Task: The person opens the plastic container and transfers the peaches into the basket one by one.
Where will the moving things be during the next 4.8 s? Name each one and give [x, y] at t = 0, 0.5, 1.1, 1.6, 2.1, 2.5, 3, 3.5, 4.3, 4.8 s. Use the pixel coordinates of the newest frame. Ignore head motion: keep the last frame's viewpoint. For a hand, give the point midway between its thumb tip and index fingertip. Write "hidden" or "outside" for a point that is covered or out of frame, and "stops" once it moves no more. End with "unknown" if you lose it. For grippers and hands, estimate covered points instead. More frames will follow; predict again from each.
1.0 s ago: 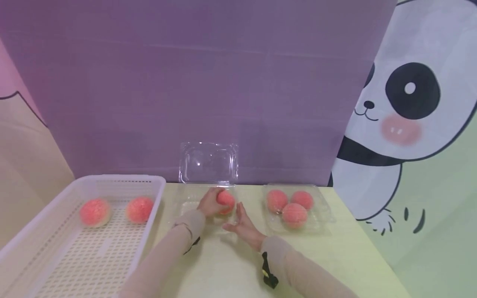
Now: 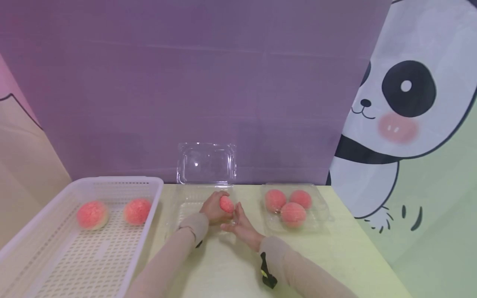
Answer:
pink peach: [224, 204] [224, 203] [223, 197] [221, 201] [209, 206] [190, 203] [161, 204] [126, 206] [92, 217] [85, 229]
left hand: [232, 205] [232, 203] [230, 198] [228, 203] [218, 206] [199, 202] [172, 202] [138, 201] [104, 213] [100, 223]

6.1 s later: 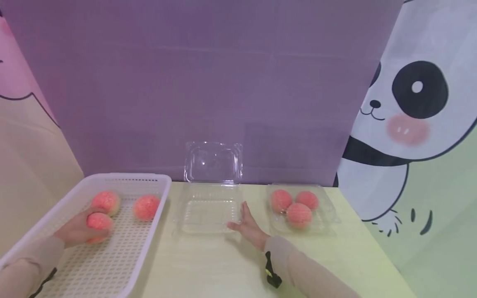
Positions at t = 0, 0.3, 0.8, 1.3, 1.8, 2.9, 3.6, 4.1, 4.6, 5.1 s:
left hand: [109, 224] [106, 225] [107, 226] [105, 220] [126, 208] [191, 238] [245, 261] [271, 234] [278, 206] [283, 214]

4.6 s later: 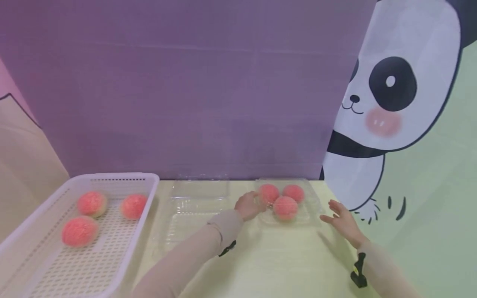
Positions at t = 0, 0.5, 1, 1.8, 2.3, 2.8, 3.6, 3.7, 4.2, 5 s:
pink peach: [268, 195] [268, 195] [266, 195] [255, 201] stops
clear plastic clamshell container: [285, 201] [285, 201] [282, 202] [272, 207] stops
left hand: [264, 201] [270, 209] [265, 211] [255, 217] [254, 217] [252, 215] [252, 212] [255, 212] [261, 212] [263, 210]
right hand: [325, 208] [312, 203] [308, 204] [300, 210] [299, 211] stops

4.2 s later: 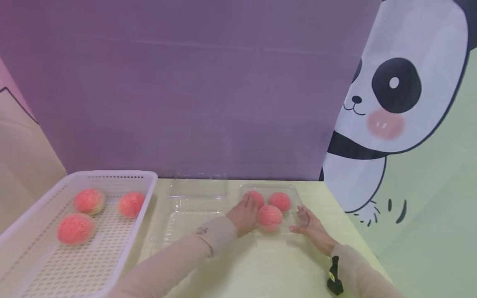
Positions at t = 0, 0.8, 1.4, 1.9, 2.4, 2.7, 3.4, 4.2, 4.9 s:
left hand: [260, 213] [263, 210] [262, 210] [263, 209] [263, 210] [265, 211] [278, 211] [293, 212] [290, 203]

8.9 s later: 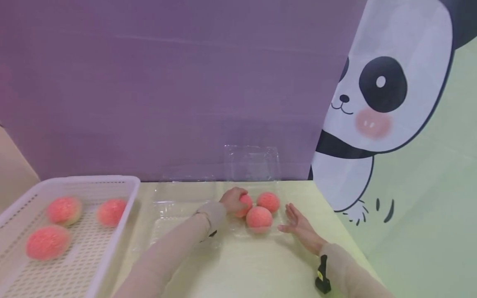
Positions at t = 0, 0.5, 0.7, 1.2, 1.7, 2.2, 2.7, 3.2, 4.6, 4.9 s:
pink peach: [242, 206] [244, 207] [245, 206] [245, 206] [244, 197] [243, 202] [232, 208] [199, 213] [103, 219] hidden
left hand: [249, 199] [251, 205] [252, 206] [252, 205] [250, 197] [249, 202] [239, 210] [208, 212] [117, 216] unknown

